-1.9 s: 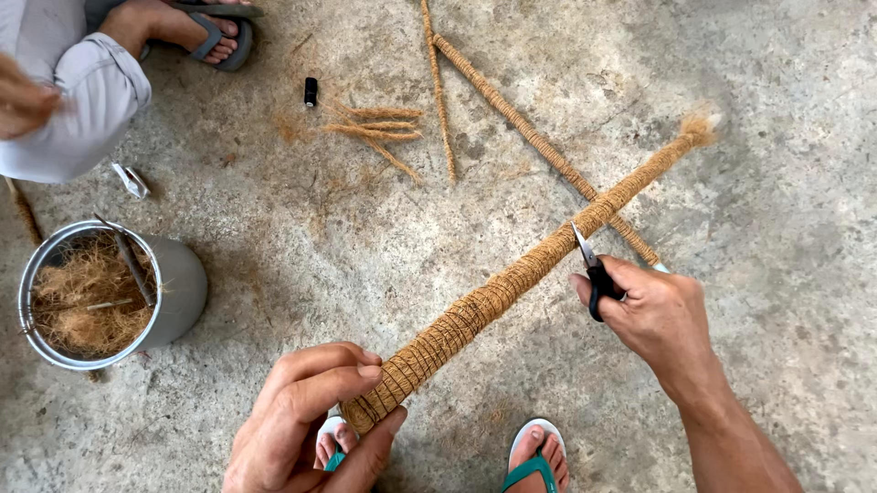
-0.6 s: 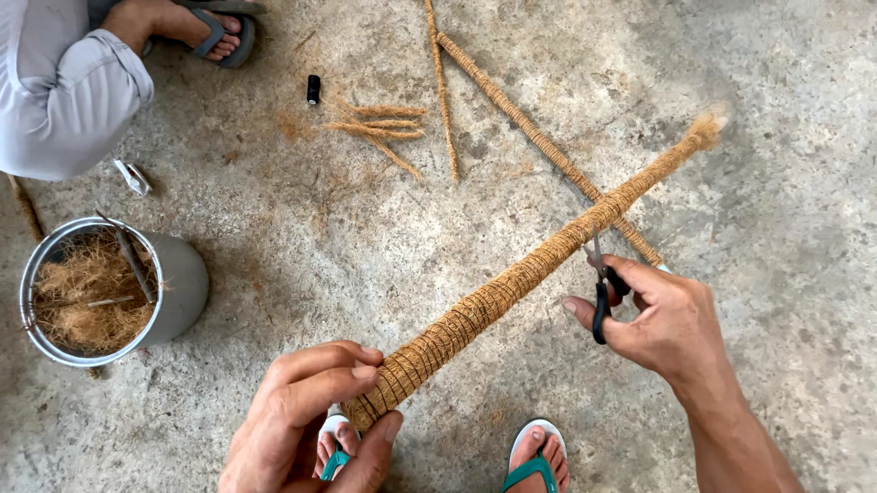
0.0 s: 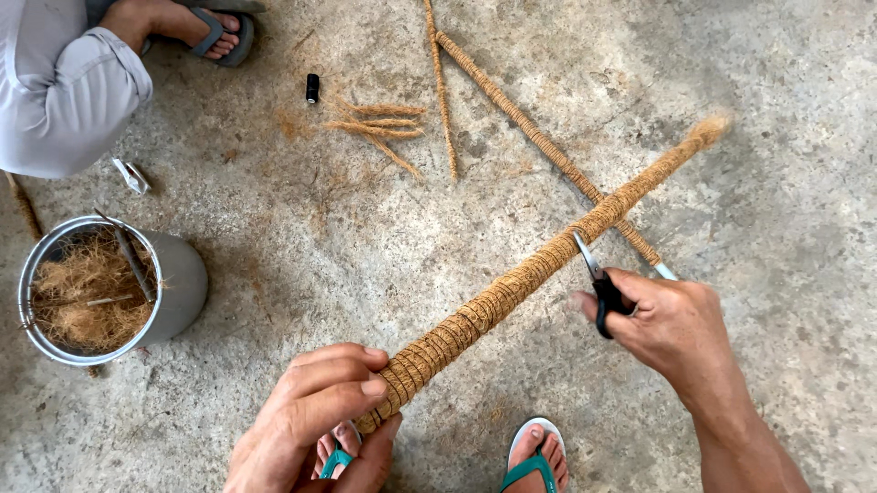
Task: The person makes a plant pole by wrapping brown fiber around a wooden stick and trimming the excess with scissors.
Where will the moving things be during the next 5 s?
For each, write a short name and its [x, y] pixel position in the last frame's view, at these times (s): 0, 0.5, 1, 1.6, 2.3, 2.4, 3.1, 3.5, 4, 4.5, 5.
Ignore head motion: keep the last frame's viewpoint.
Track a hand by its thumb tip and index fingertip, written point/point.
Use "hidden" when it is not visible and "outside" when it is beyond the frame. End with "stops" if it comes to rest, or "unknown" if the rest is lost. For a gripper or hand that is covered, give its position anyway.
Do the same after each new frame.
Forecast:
right hand: [582, 301]/[596, 278] [569, 297]/[589, 275] [576, 289]/[593, 267] [571, 285]/[589, 269] [561, 311]/[591, 267] [560, 312]/[586, 269] [572, 292]/[589, 275] [565, 309]/[593, 261] [587, 297]/[601, 273] [582, 292]/[594, 268] [585, 304]/[617, 261]

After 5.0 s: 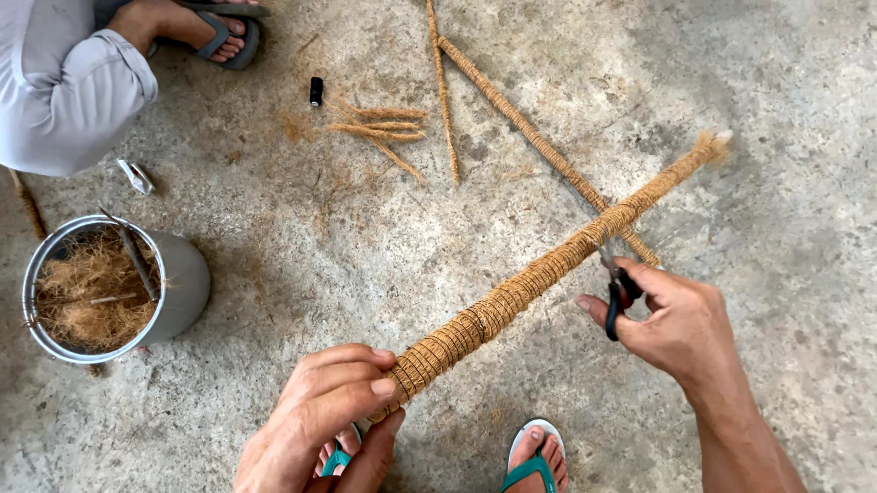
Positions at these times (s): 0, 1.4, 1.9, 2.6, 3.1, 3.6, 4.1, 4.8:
left hand: [407, 406]/[382, 380] [414, 411]/[396, 397] [408, 415]/[395, 389] [398, 408]/[376, 361] [397, 410]/[380, 368] [403, 409]/[385, 378] [395, 415]/[395, 382] [396, 414]/[398, 383]

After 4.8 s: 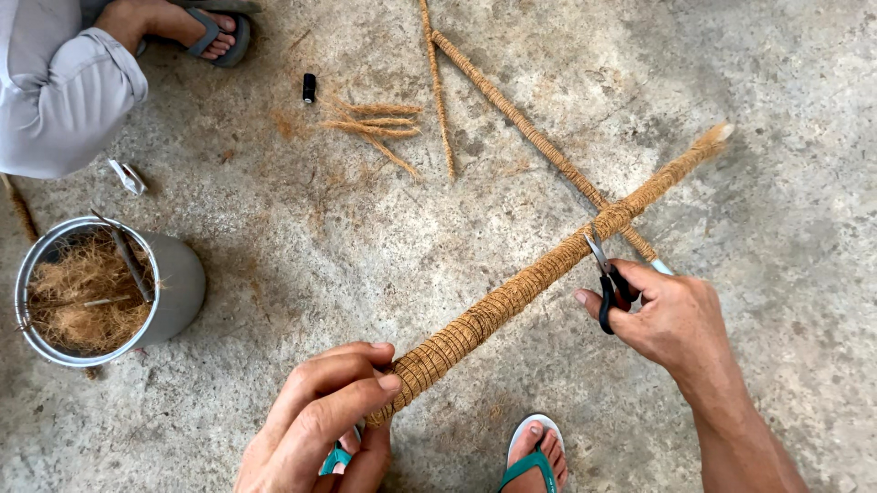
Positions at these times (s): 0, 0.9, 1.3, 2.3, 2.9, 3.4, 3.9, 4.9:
thick brown fiber-wrapped pole: [537, 275] [541, 273] [539, 271] [541, 274] [531, 271] [519, 268] stops
black-handled scissors: [607, 275] [609, 277] [611, 274] [609, 278] [616, 273] [589, 273] stops
left hand: [393, 412]/[394, 381] [394, 401]/[392, 385] [403, 410]/[388, 386] [400, 411]/[389, 385] [386, 393]/[373, 361] [372, 401]/[362, 358] [371, 400]/[364, 363] [374, 402]/[364, 365]
right hand: [579, 300]/[606, 273] [579, 308]/[606, 275] [594, 294]/[605, 280] [577, 305]/[608, 266] [589, 300]/[615, 266] [564, 299]/[590, 265] [555, 293]/[583, 269] [557, 291]/[586, 277]

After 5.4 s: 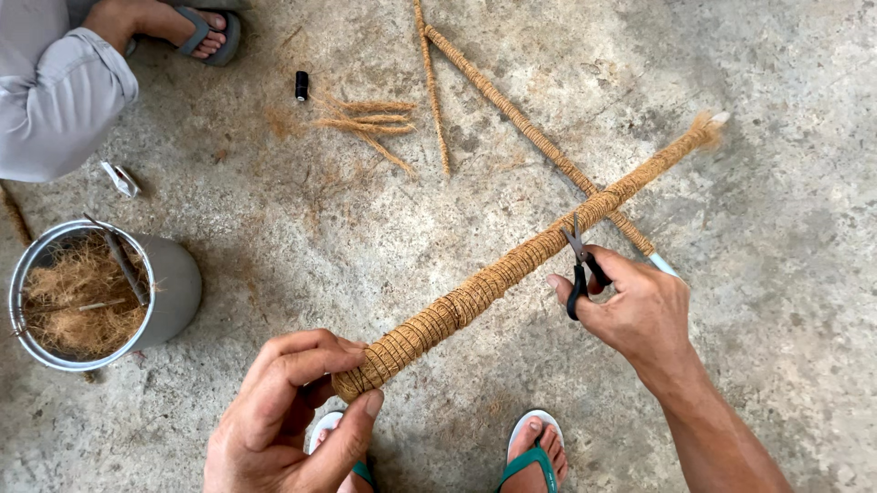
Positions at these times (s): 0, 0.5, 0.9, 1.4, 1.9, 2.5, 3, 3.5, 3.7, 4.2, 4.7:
left hand: [372, 400]/[357, 361] [363, 390]/[347, 357] [363, 392]/[350, 359] [364, 391]/[353, 361] [364, 393]/[356, 362] [360, 390]/[355, 360] [358, 379]/[358, 358] [360, 386]/[360, 365] stops
right hand: [555, 283]/[583, 260] [565, 278]/[593, 243] [562, 282]/[585, 261] [567, 275]/[588, 261] [560, 279]/[586, 264] [558, 280]/[586, 258] [554, 284]/[581, 257] [567, 274]/[588, 256] [562, 280]/[587, 257] [559, 282]/[582, 266] [549, 291]/[576, 253]

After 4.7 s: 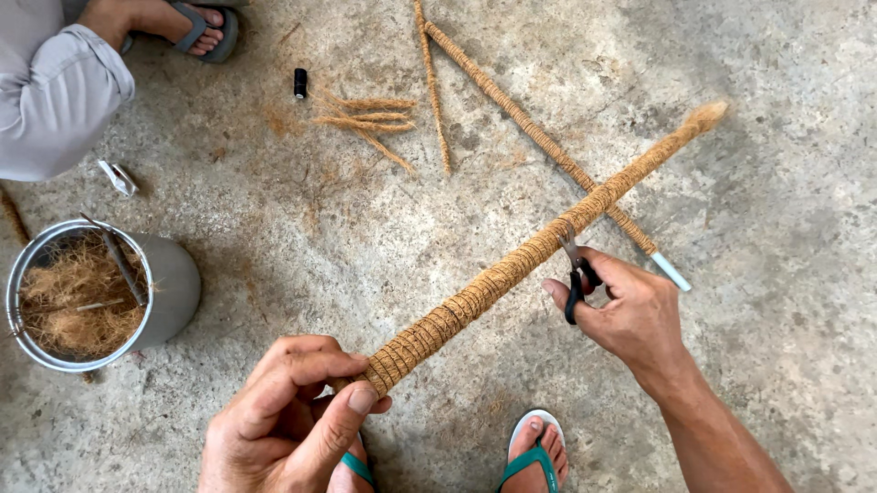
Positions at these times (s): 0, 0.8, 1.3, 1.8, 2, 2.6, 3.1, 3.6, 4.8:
thick brown fiber-wrapped pole: [526, 256] [527, 255] [526, 253] [526, 251] [526, 251] [528, 250] [558, 253] [560, 254] [463, 317]
black-handled scissors: [575, 268] [563, 278] [561, 276] [554, 274] [558, 270] [586, 276] [559, 315] [597, 251] [561, 330]
left hand: [362, 392]/[361, 364] [356, 382]/[361, 364] [348, 379]/[360, 364] [344, 375]/[360, 359] [341, 379]/[354, 364] [346, 360]/[354, 346] [385, 349]/[383, 317] [409, 355]/[397, 308] [495, 338]/[485, 295]
right hand: [550, 289]/[577, 251] [536, 295]/[565, 260] [541, 281]/[558, 263] [525, 291]/[553, 255] [534, 278]/[555, 262] [549, 273]/[568, 241] [527, 314]/[558, 277] [571, 257]/[591, 234] [522, 380]/[546, 311]

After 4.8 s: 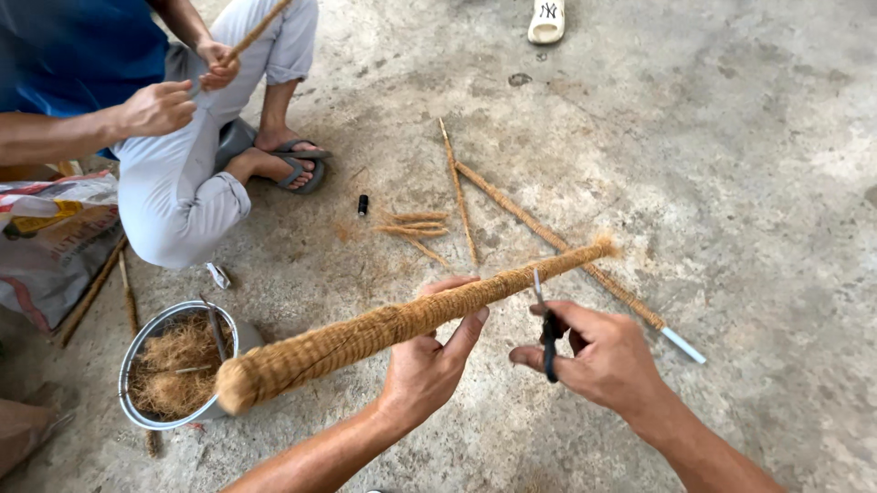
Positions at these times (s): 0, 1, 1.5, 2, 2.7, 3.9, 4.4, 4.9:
thick brown fiber-wrapped pole: [459, 301] [461, 323] [464, 331] [461, 334] [450, 335] [458, 346] stops
black-handled scissors: [548, 322] [523, 326] [517, 325] [524, 330] [534, 331] [536, 345] stops
left hand: [484, 315]/[475, 286] [481, 332]/[464, 297] [488, 336]/[469, 305] [486, 339]/[469, 304] [484, 334]/[464, 301] [486, 347]/[472, 309] stops
right hand: [517, 365]/[536, 310] [501, 350]/[516, 324] [502, 351]/[522, 316] [504, 355]/[520, 315] [516, 355]/[530, 319] [515, 370]/[526, 340] [517, 365]/[531, 338] [515, 358]/[531, 333]

